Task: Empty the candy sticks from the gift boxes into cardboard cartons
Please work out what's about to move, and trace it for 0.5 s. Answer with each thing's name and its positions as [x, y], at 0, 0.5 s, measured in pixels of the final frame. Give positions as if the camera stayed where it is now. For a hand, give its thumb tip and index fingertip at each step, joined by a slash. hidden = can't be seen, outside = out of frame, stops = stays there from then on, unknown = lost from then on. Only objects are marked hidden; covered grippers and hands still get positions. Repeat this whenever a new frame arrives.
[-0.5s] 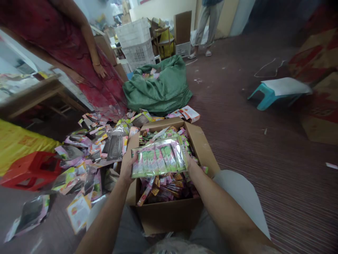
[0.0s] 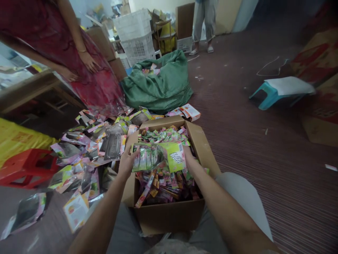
green gift box with clear tray: [158, 157] [160, 149]
left hand: [139, 149]/[136, 144] [144, 136]/[141, 132]

